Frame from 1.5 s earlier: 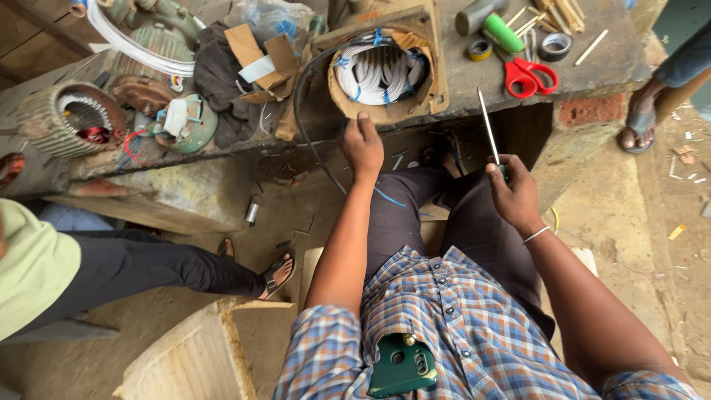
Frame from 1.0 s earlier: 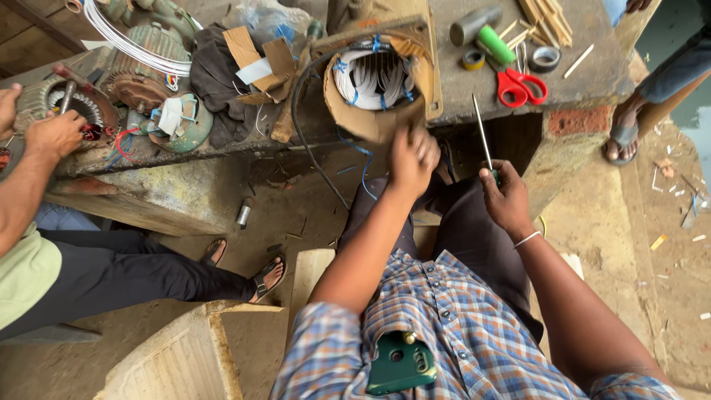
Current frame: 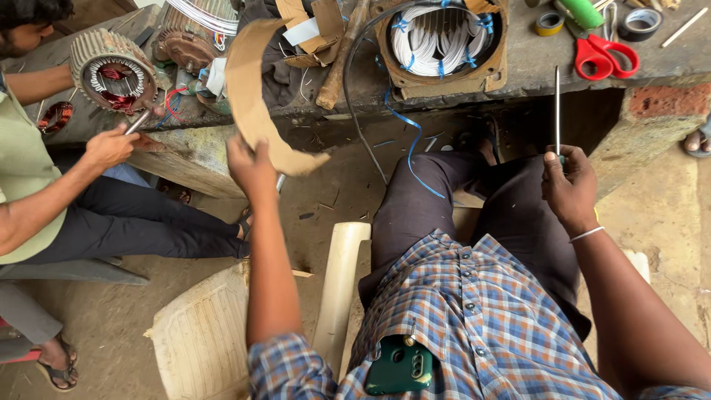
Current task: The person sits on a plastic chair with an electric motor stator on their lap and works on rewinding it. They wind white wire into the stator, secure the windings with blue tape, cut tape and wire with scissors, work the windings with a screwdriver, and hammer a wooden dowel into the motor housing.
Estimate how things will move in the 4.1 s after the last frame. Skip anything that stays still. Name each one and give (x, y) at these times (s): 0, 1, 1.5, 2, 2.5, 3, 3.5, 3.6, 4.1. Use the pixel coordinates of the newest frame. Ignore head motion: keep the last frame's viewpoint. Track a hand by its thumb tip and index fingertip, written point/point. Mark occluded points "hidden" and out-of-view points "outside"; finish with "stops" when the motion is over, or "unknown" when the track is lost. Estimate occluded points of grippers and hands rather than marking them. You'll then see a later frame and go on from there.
green-handled screwdriver: (558, 124) (547, 127) (556, 122) (554, 122) (549, 127) (523, 132) (546, 159) (541, 158) (552, 152)
long curved cardboard strip: (247, 102) (314, 32) stops
small cardboard piece: (480, 6) (480, 6) (480, 6) (443, 23) (299, 153) hidden hidden hidden hidden
left hand: (265, 129)/(251, 122) (401, 29)/(396, 20) (416, 35)/(408, 15) (405, 57)/(414, 42) (282, 138)/(281, 132) (365, 120)/(367, 113) (451, 21)/outside (449, 20)/outside (403, 84)/(394, 69)
right hand: (546, 151)/(547, 149) (538, 151)/(540, 150) (544, 144)/(543, 144) (543, 148)/(543, 147) (539, 158)/(543, 142) (530, 178)/(538, 147) (540, 192)/(551, 173) (536, 191)/(546, 173) (545, 189)/(554, 165)

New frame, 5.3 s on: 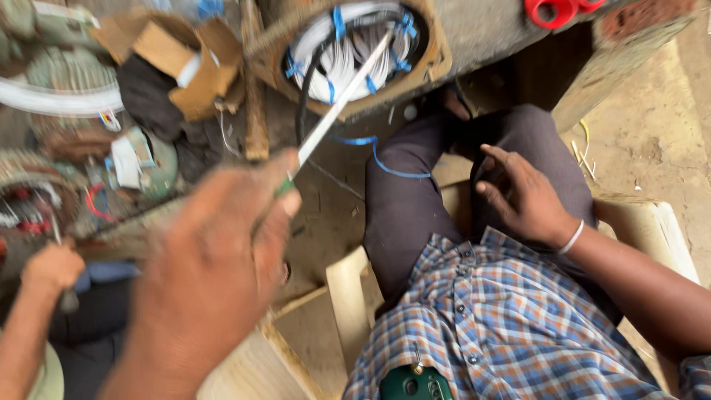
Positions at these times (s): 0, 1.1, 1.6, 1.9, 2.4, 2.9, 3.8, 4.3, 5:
green-handled screwdriver: (317, 133) hidden (337, 79) (321, 69) (333, 73) (344, 77) (516, 46) (421, 86) (445, 95)
left hand: (293, 206)/(291, 164) (323, 93)/(336, 56) (333, 97)/(336, 55) (328, 87)/(329, 83) (321, 69)/(307, 57) (350, 93)/(351, 60) (508, 56)/(546, 20) (454, 169)/(422, 176) (392, 92)/(360, 55)
right hand: (477, 192)/(480, 145) (477, 202)/(468, 173) (486, 201)/(476, 171) (481, 200)/(472, 173) (481, 202)/(472, 176) (482, 202)/(473, 179) (449, 189)/(444, 169) (470, 172)/(467, 154) (441, 142)/(430, 125)

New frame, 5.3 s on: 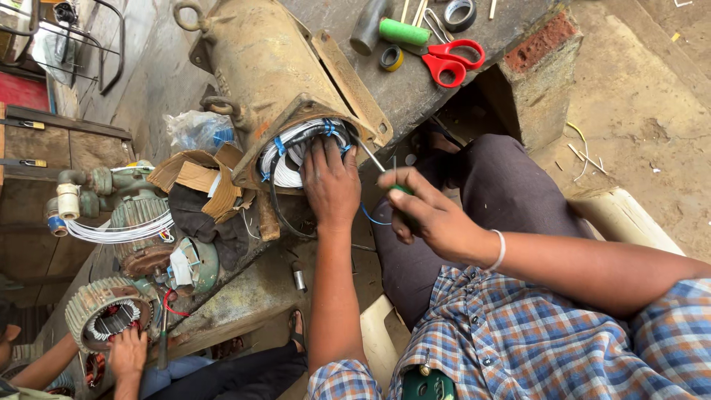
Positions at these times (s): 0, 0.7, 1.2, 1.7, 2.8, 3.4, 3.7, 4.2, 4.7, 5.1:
green-handled screwdriver: (384, 173) (369, 156) (370, 170) (370, 175) (342, 181) (296, 174) (330, 192) (373, 183) (386, 160) (393, 167)
left hand: (355, 149)/(329, 135) (349, 151)/(329, 142) (348, 151)/(326, 143) (348, 152)/(327, 142) (200, 239)/(189, 214) (129, 306)/(131, 272) (151, 306)/(149, 277) (346, 153)/(329, 144) (384, 233)/(390, 223) (392, 232)/(397, 225)
right hand: (392, 197)/(381, 182) (359, 166)/(356, 154) (376, 181)/(365, 172) (375, 176)/(368, 166) (330, 158)/(331, 144) (303, 144)/(304, 142) (327, 166)/(330, 164) (361, 200)/(357, 194) (396, 189)/(385, 183) (394, 191)/(389, 189)

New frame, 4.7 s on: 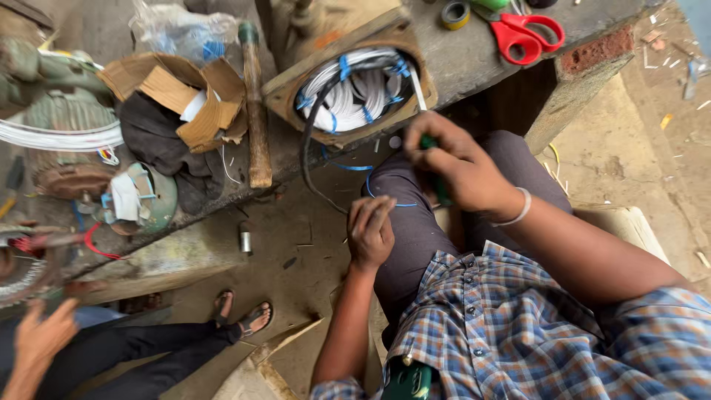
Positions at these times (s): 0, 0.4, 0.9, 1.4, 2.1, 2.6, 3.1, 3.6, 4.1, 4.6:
green-handled screwdriver: (425, 128) (423, 138) (401, 155) (413, 154) (413, 156) (391, 153) (369, 168) (404, 143) (384, 156) (408, 178)
black power cable: (306, 161) (306, 161) (306, 161) (306, 161) (306, 161) (306, 161) (352, 227) (359, 229) (338, 222) (345, 186)
left hand: (382, 208)/(392, 198) (390, 208)/(399, 202) (396, 213)/(403, 206) (392, 212)/(400, 204) (402, 213)/(409, 205) (399, 208)/(401, 196) (373, 227)/(364, 212) (385, 229)/(367, 208) (359, 223)/(345, 204) (356, 191)/(343, 174)
right hand: (427, 162)/(417, 152) (416, 165)/(411, 162) (404, 185)/(394, 184) (410, 170)/(406, 166) (411, 147)/(413, 155) (391, 142)/(389, 155) (364, 146)/(370, 161) (405, 126)/(404, 146) (385, 137)/(383, 153) (414, 219)/(419, 220)

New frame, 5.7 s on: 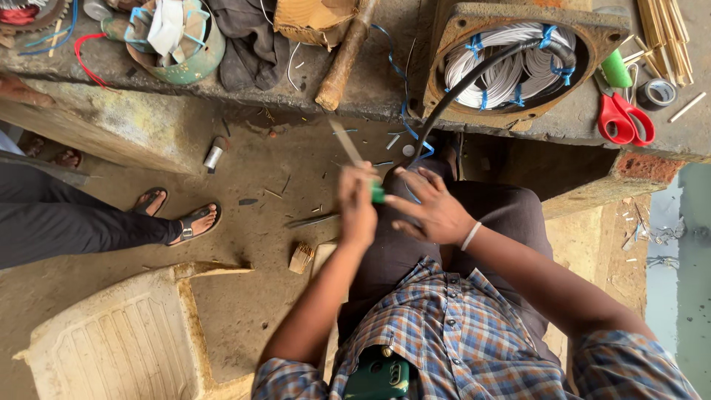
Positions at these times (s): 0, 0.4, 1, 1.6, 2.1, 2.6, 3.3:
green-handled screwdriver: (358, 162) (330, 165) (405, 155) (436, 134) (444, 129) (434, 114) (433, 113)
black power cable: (418, 150) (412, 150) (448, 141) (450, 116) (457, 102) (449, 111) (449, 111)
left hand: (361, 175)/(369, 176) (338, 178)/(337, 158) (405, 193)/(400, 151) (441, 143)/(438, 109) (445, 134)/(442, 105) (439, 117)/(439, 86) (435, 123)/(435, 106)
right hand: (402, 226)/(394, 199) (381, 182)/(380, 180) (449, 226)/(438, 213) (449, 220)/(446, 210) (453, 220)/(448, 212) (467, 199)/(464, 194) outside

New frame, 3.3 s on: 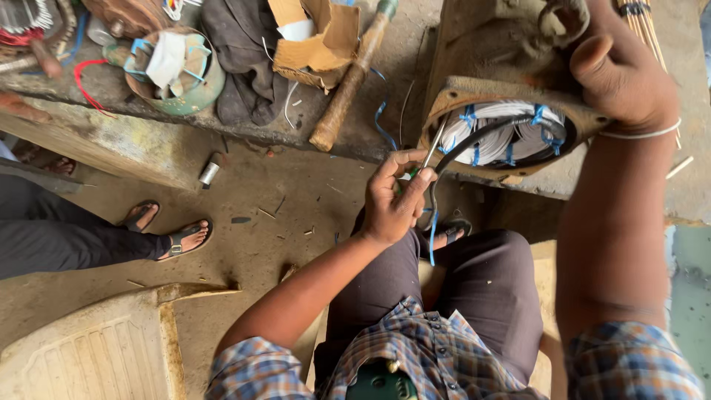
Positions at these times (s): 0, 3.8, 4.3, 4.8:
green-handled screwdriver: (425, 163) (458, 145) (471, 165) (494, 160)
left hand: (427, 173)/(428, 155) (480, 139)/(482, 129) (473, 178)/(468, 167) (497, 175)/(510, 143)

